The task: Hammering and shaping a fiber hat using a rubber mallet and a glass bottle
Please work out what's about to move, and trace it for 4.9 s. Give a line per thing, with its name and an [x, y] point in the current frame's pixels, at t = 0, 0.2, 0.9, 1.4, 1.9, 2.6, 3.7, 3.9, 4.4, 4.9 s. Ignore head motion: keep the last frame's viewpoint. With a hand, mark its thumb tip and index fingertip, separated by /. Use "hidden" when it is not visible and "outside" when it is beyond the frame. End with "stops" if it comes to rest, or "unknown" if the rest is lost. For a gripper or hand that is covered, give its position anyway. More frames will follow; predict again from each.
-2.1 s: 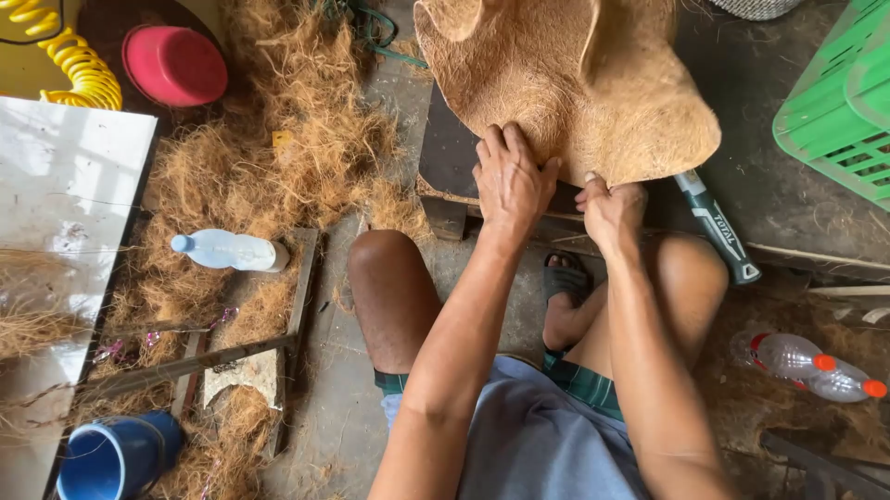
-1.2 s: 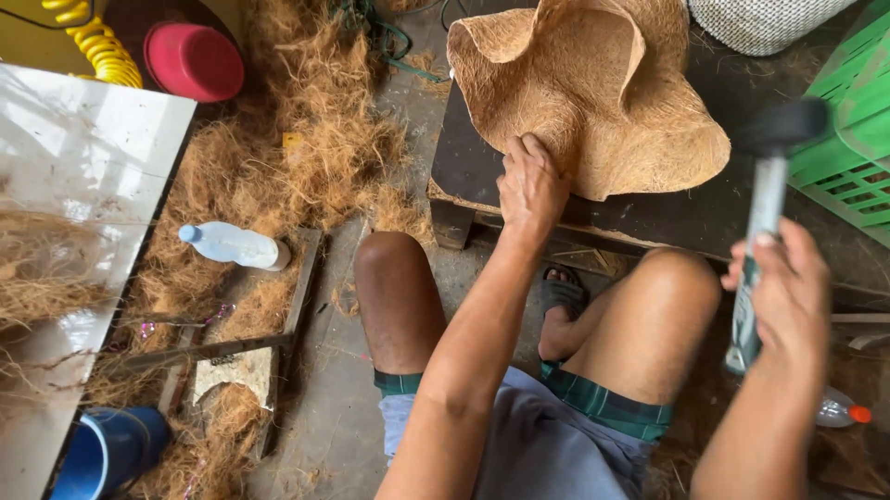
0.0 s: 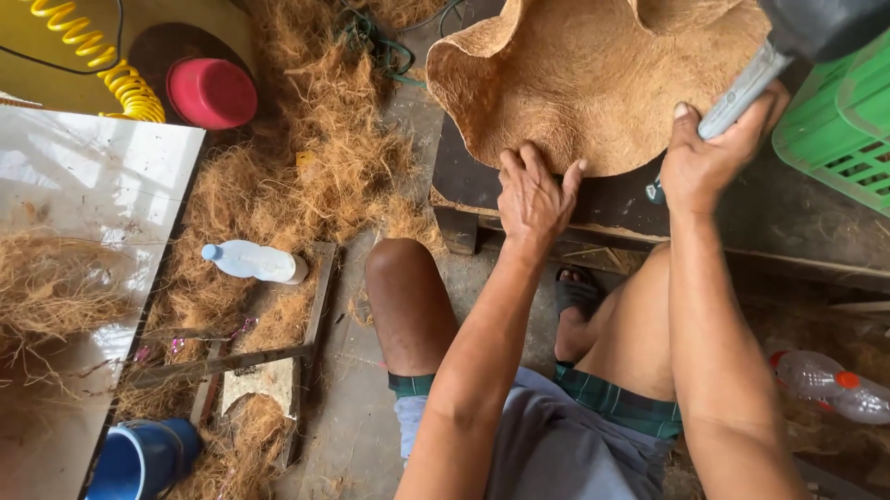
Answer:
tan wavy fiber hat: [595, 62] [589, 66] [573, 79] [586, 83] [583, 87] [569, 93] [581, 101] [571, 99] [566, 95] [575, 101]
rubber mallet with black head: [744, 90] [735, 100] [718, 126] [733, 134] [678, 207] [606, 143] [596, 178] [609, 175] [593, 178] [592, 150]
left hand: [581, 161]/[525, 146] [566, 155]/[532, 160] [568, 159]/[523, 158] [571, 167]/[523, 153] [571, 171]/[529, 159] [574, 173]/[533, 161] [569, 176]/[529, 160] [569, 177]/[528, 162] [568, 174]/[530, 164] [572, 181]/[533, 164]
right hand: [688, 116]/[749, 77] [685, 110]/[715, 93] [675, 154]/[694, 147] [669, 147]/[694, 150] [668, 234]/[676, 207] [620, 175]/[610, 121] [602, 214]/[596, 169] [602, 207]/[614, 160] [593, 206]/[608, 148] [606, 182]/[590, 124]

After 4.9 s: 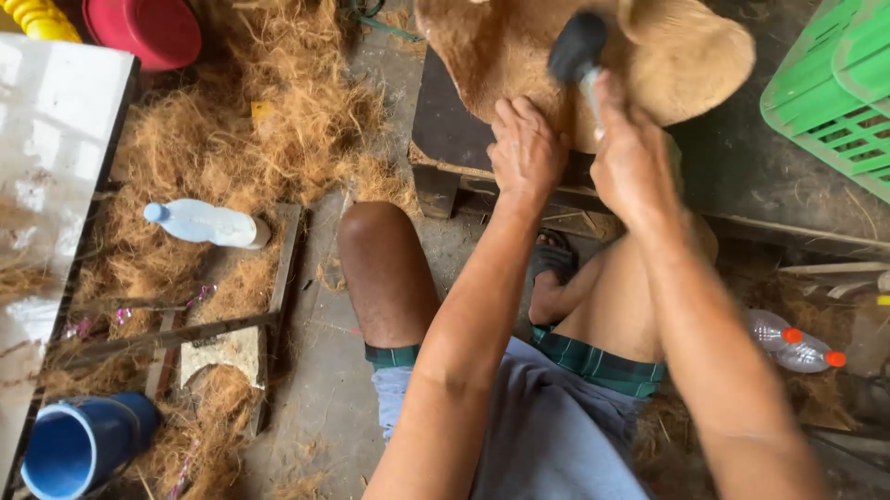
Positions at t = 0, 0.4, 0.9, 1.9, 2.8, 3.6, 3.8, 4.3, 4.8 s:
tan wavy fiber hat: [577, 44] [607, 41] [617, 47] [577, 45] [570, 49] [589, 48] [597, 53] [597, 52] [622, 47]
rubber mallet with black head: [595, 100] [609, 69] [574, 60] [583, 151] [633, 121] [593, 91] [589, 100] [588, 98] [560, 81]
left hand: [567, 136]/[528, 116] [533, 124]/[531, 118] [538, 122]/[533, 114] [557, 128]/[503, 77] [555, 141]/[518, 93] [533, 133]/[528, 105] [530, 129]/[531, 109] [560, 129]/[518, 108] [550, 137]/[503, 85]
right hand: [610, 136]/[600, 68] [635, 112]/[614, 44] [606, 100]/[582, 47] [591, 189]/[595, 136] [622, 152]/[655, 88] [607, 126]/[597, 67] [599, 134]/[596, 74] [608, 135]/[597, 74] [594, 113]/[556, 66]

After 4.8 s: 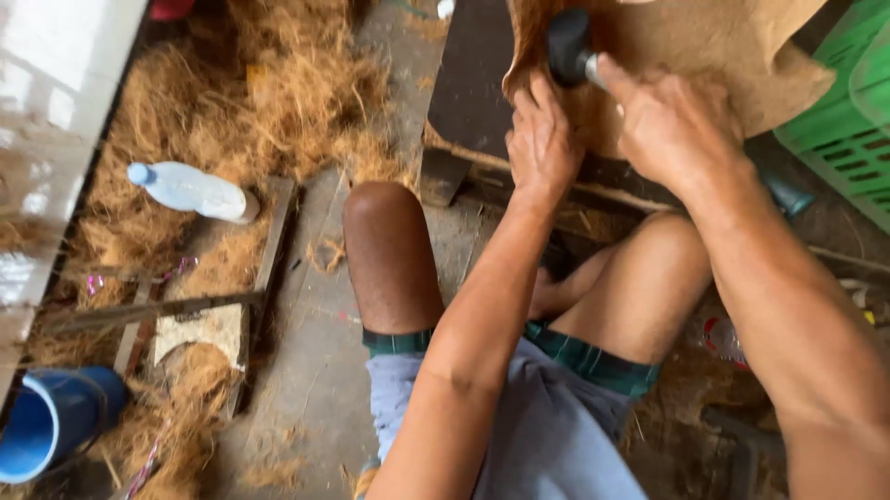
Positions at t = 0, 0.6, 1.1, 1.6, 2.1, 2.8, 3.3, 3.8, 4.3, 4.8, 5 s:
tan wavy fiber hat: [661, 44] [634, 53] [627, 45] [618, 52] [644, 49] [670, 60] [638, 16] outside outside outside outside
rubber mallet with black head: [601, 72] [640, 128] [635, 151] [639, 175] [662, 98] [621, 78] [830, 231] [755, 135] [798, 145] stops
green glass bottle: hidden hidden hidden hidden hidden hidden hidden [566, 133] [577, 127] [575, 121] [561, 110]
left hand: [573, 131]/[533, 72] [587, 128]/[525, 73] [582, 141]/[546, 103] [575, 144]/[546, 100] [578, 142]/[548, 105] [557, 128]/[555, 117] [584, 132]/[544, 86] [584, 146]/[551, 73] [582, 160]/[564, 82] [571, 172]/[545, 133] [566, 150]/[537, 116]
right hand: [634, 109]/[598, 57] [637, 169]/[656, 111] [607, 175]/[638, 128] [604, 200]/[636, 162] [649, 139]/[657, 77] [644, 122]/[620, 63] [833, 260]/[814, 224] [728, 159]/[752, 133] [663, 57]/[692, 22] outside outside

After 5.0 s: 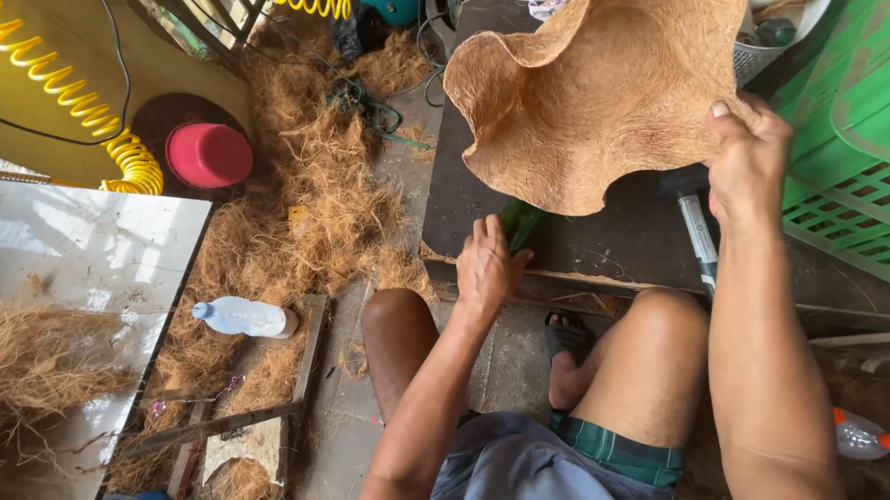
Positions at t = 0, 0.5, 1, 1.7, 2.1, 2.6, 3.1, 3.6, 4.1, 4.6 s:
tan wavy fiber hat: [598, 90] [599, 107] [570, 119] [544, 135] [548, 141] [550, 146] [554, 151] [554, 150] [555, 148] [562, 151]
rubber mallet with black head: [698, 233] [698, 233] [698, 233] [698, 233] [698, 233] [698, 233] [674, 241] [644, 338] [548, 217] [527, 207]
left hand: [529, 254]/[498, 232] [524, 240]/[496, 225] [524, 224]/[492, 192] [546, 206]/[500, 197] [545, 212]/[509, 199] [544, 214]/[510, 202] stops
right hand: [713, 106]/[710, 88] [689, 140]/[688, 133] [669, 149]/[671, 121] [652, 168]/[653, 125] [649, 182]/[657, 134] [674, 250]/[708, 217] [683, 265]/[711, 242] [680, 391]/[676, 354] [583, 247]/[587, 200] [577, 232]/[574, 191]

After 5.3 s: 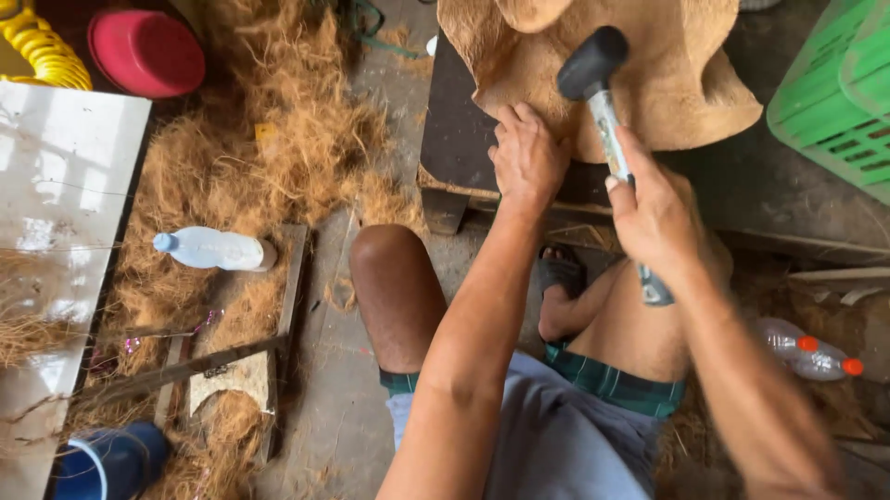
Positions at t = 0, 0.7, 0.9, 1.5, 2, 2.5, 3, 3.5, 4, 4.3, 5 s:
tan wavy fiber hat: [598, 58] [596, 57] [640, 59] [649, 64] [603, 61] [583, 63] [586, 64] [604, 66] [644, 66] [623, 35] [647, 45]
rubber mallet with black head: [612, 139] [621, 130] [595, 133] [584, 149] [605, 176] [618, 178] [610, 182] [623, 123] [599, 126] [682, 189] [752, 161]
green glass bottle: hidden [502, 203] [509, 203] [508, 206] [498, 208] [498, 209] [498, 209] [498, 210] [502, 205] [518, 184] [553, 139]
left hand: [572, 141]/[528, 121] [560, 141]/[527, 117] [548, 130]/[542, 121] [547, 129]/[540, 126] [544, 143]/[532, 120] [567, 140]/[527, 103] [562, 141]/[524, 103] [543, 150]/[521, 93] [541, 128]/[525, 99] [553, 146]/[527, 116] [569, 154]/[534, 100]
right hand: [618, 182]/[619, 124] [621, 171]/[633, 116] [623, 170]/[607, 107] [615, 183]/[599, 117] [608, 215]/[610, 159] [602, 221]/[618, 170] [603, 224]/[613, 175] [627, 164]/[631, 101] [619, 168]/[610, 97] [681, 250]/[698, 185] [738, 166]/[750, 141]

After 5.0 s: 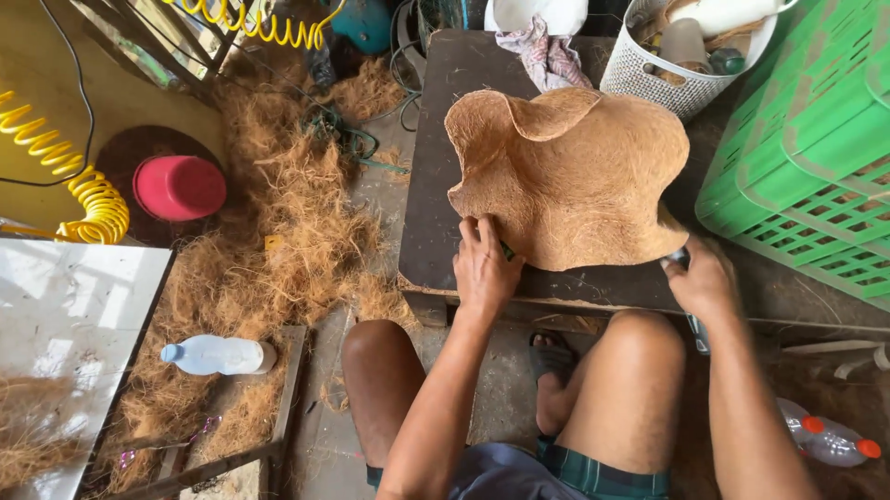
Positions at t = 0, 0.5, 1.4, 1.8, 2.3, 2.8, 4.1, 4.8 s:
tan wavy fiber hat: [567, 178] [573, 181] [581, 181] [584, 190] [624, 190] [629, 188] [623, 177] [629, 191]
rubber mallet with black head: [676, 258] hidden hidden hidden [686, 277] [686, 274] [597, 268] [600, 254]
green glass bottle: [506, 250] [501, 253] [537, 283] stops
left hand: [522, 261]/[486, 221] [515, 269]/[491, 225] [461, 224]/[435, 216] [479, 225]/[461, 245] [514, 242]/[507, 262] [512, 236]/[504, 256] [517, 237]/[522, 230] [524, 237]/[522, 250]
right hand: [670, 261]/[677, 240] [659, 215]/[654, 215] [661, 219]/[665, 235] [648, 240]/[651, 237] [674, 275]/[708, 245] [678, 283]/[695, 259] [627, 323]/[612, 278] [637, 303]/[612, 257]

